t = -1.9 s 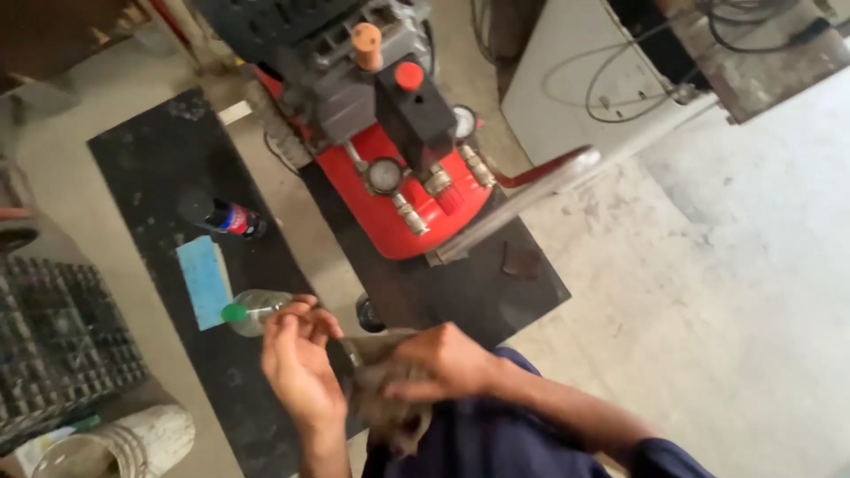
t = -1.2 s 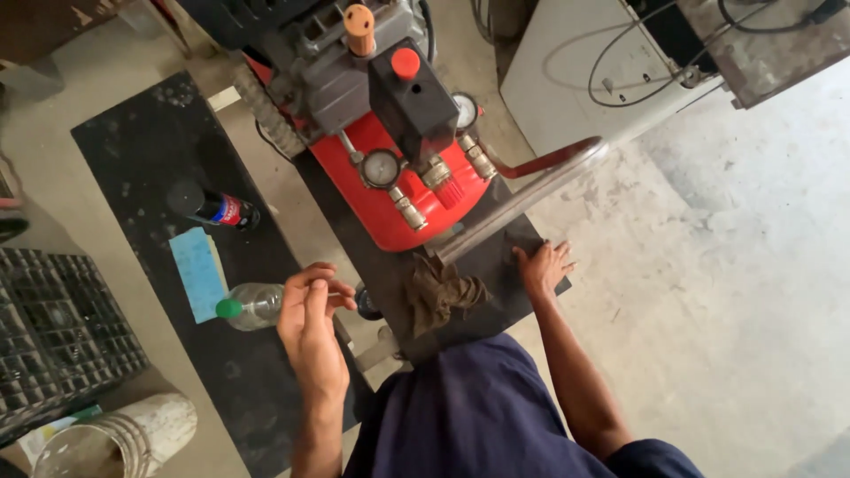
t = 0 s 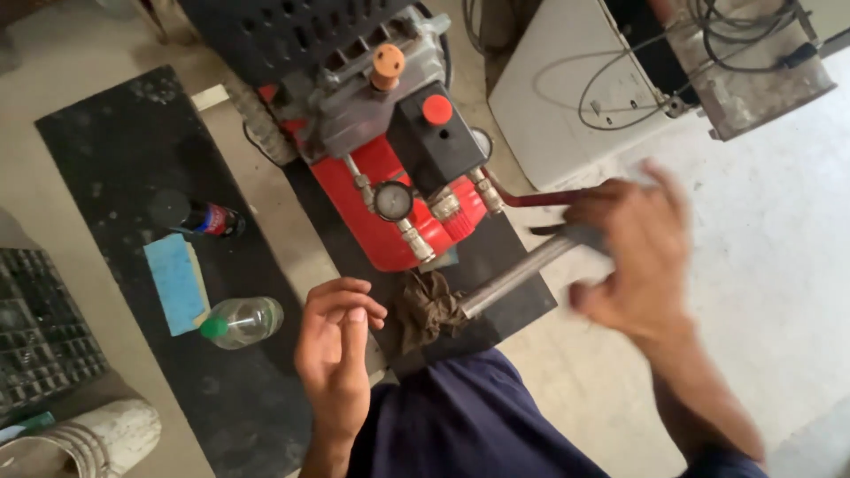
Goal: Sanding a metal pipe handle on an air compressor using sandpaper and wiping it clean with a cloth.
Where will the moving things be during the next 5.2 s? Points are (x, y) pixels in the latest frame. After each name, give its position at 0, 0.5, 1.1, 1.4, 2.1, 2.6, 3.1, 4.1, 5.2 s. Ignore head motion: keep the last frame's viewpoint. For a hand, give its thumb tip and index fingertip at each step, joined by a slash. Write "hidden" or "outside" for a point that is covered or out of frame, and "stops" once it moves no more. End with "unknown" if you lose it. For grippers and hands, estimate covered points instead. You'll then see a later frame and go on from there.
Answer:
small dark sandpaper piece: (574, 234) (475, 320) (584, 187) (585, 207) (473, 344) hidden hidden (508, 299) hidden
green and blue sandpaper sheet: (442, 260) (442, 260) (442, 260) (442, 260) (442, 260) (435, 265) (461, 301) (633, 287) (539, 298)
left hand: (356, 310)/(368, 305) (338, 323)/(346, 319) (360, 333)/(369, 329) (367, 336)/(378, 332) (329, 335)/(333, 325) (331, 353)/(332, 339) (369, 358)/(364, 341) (452, 338)/(456, 319) (367, 318)/(368, 312)
right hand: (578, 301)/(570, 217) (468, 414)/(460, 290) (567, 276)/(625, 237) (560, 306)/(540, 255) (520, 339)/(502, 350) (447, 264)/(450, 248) (467, 292)/(461, 285) (653, 318)/(640, 260) (510, 291)/(516, 294)

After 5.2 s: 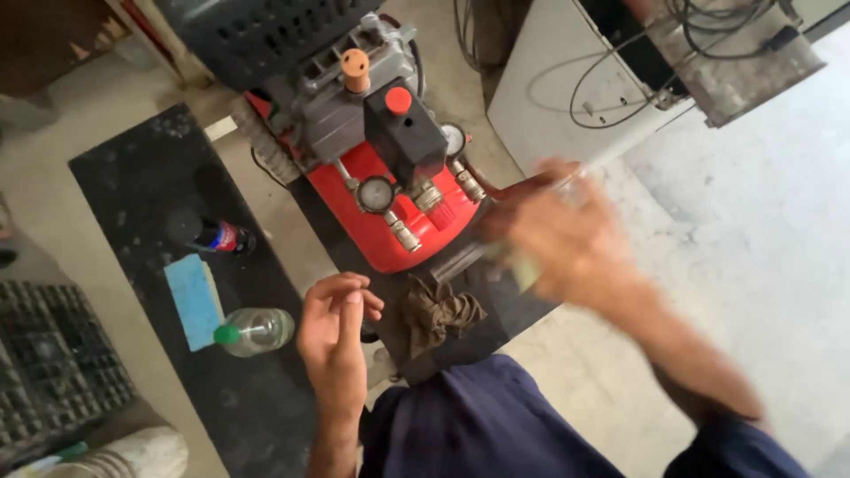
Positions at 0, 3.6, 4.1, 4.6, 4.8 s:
green and blue sandpaper sheet: (515, 263) (479, 294) (553, 269) (409, 351) (399, 337)
left hand: (356, 295)/(357, 289) (315, 289)/(334, 271) (346, 325)/(361, 281) (461, 469)/(396, 332) (413, 379)/(397, 315)
right hand: (479, 251)/(484, 253) (485, 297)/(454, 248) (548, 272)/(536, 245) (432, 449)/(396, 330) (421, 436)/(408, 343)

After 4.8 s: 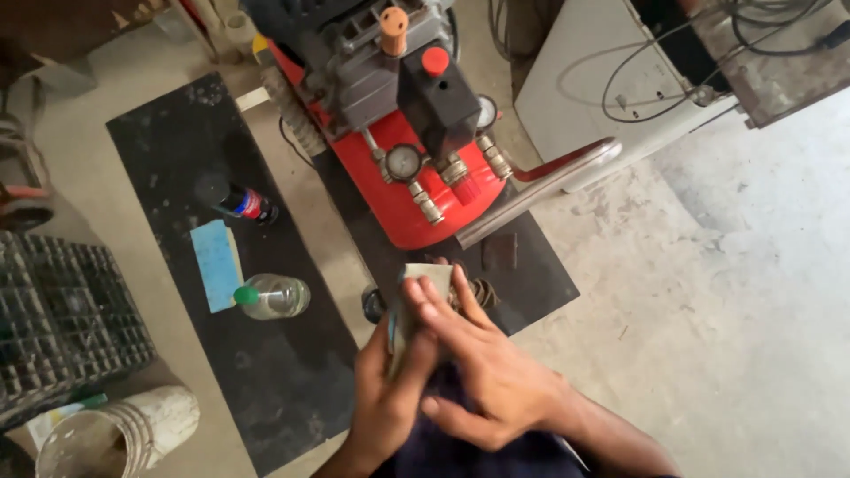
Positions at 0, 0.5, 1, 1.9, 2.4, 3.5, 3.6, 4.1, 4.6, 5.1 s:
green and blue sandpaper sheet: (418, 299) (440, 239) (467, 208) (611, 165) (598, 155) (602, 155) (507, 210) (496, 213) (582, 157) (628, 155)
left hand: (427, 345)/(414, 285) (430, 251)/(429, 281) (456, 240)/(490, 186) (594, 191)/(603, 140) (574, 176)/(593, 143) (584, 173)/(610, 138) (512, 211)/(546, 174) (495, 218)/(534, 184) (557, 180)/(595, 149) (596, 169)/(635, 135)
right hand: (431, 401)/(426, 308) (643, 104)/(599, 41) (656, 111)/(588, 44) (824, 129)/(702, 12) (725, 79)/(634, 35) (644, 88)/(612, 144) (646, 89)/(604, 146) (642, 93)/(599, 150) (639, 91)/(601, 148) (635, 98)/(615, 149)

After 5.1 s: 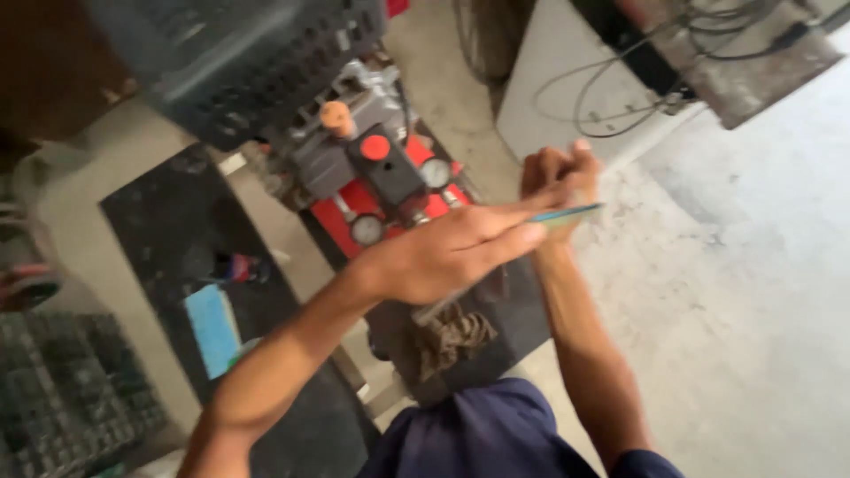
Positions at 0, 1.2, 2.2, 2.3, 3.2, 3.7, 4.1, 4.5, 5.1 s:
green and blue sandpaper sheet: (564, 216) (518, 224) (520, 226) (433, 290) (433, 317) (445, 281) (474, 266) (533, 210) (430, 300)
left hand: (531, 237)/(572, 192) (493, 248)/(534, 210) (495, 246)/(536, 200) (432, 294)/(482, 245) (413, 302)/(415, 324) (433, 286)/(475, 240) (469, 273)/(510, 220) (513, 225)/(557, 183) (424, 306)/(466, 259)

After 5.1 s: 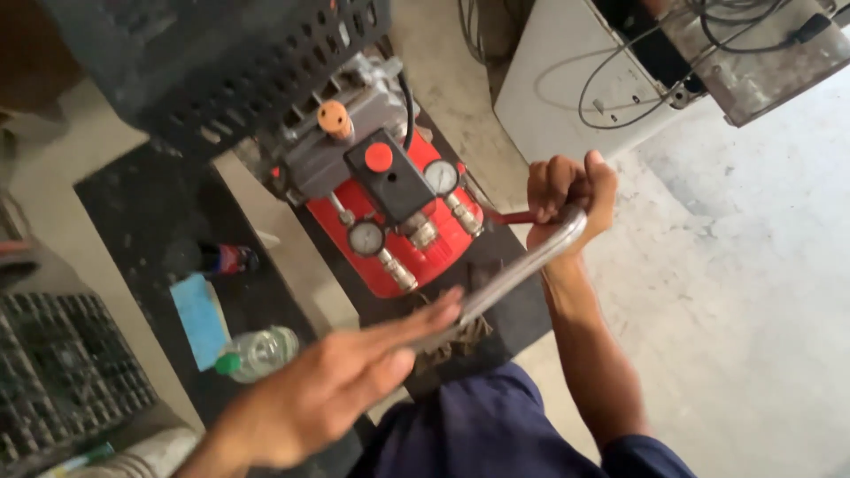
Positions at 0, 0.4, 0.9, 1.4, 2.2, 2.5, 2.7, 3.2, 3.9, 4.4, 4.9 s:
green and blue sandpaper sheet: (432, 340) (452, 322) (468, 310) (529, 259) (436, 315) (506, 281) (405, 361) (414, 358) (625, 289) (486, 274) (514, 225)
left hand: (425, 350)/(470, 292) (445, 321)/(494, 270) (462, 315)/(510, 267) (503, 288)/(550, 243) (422, 333)/(463, 299) (490, 282)/(527, 284) (398, 347)/(432, 338) (402, 352)/(412, 328) (389, 377)/(375, 305) (497, 373)/(528, 230) (463, 370)/(525, 220)
right hand: (592, 155)/(578, 215) (591, 154)/(584, 208) (594, 156)/(579, 210) (598, 156)/(576, 209) (591, 156)/(567, 211) (599, 155)/(569, 204) (605, 157)/(577, 191) (535, 295)/(519, 268) (610, 290)/(625, 280) (495, 301)/(497, 275) (490, 274)/(504, 240)

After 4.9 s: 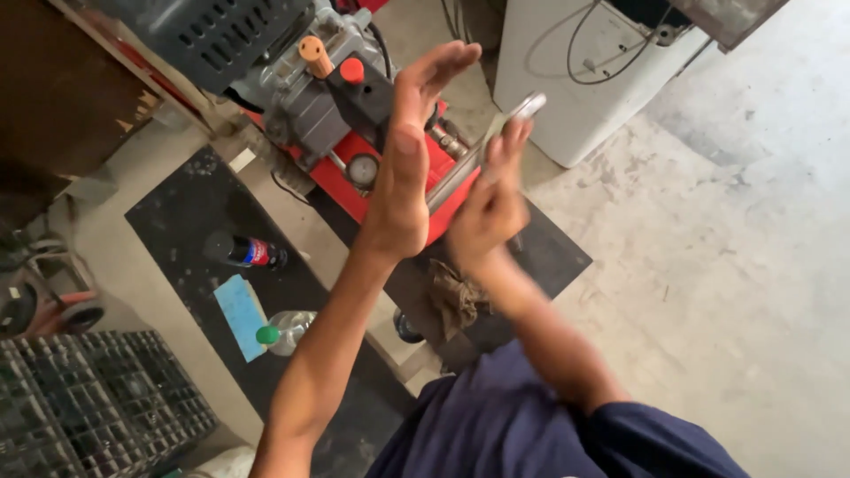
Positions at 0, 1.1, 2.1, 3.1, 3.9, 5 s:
green and blue sandpaper sheet: (494, 135) (494, 119) (511, 121) (536, 111) (522, 140) (522, 139)
left hand: (410, 138)/(461, 52) (297, 176)/(368, 36) (350, 151)/(437, 42) (387, 145)/(460, 80) (405, 139)/(471, 83) (420, 139)/(472, 85)
right hand: (482, 187)/(489, 153) (466, 166)/(469, 141) (490, 177)/(498, 142) (574, 120)/(538, 94) (513, 165)/(534, 142) (509, 158)/(537, 111)

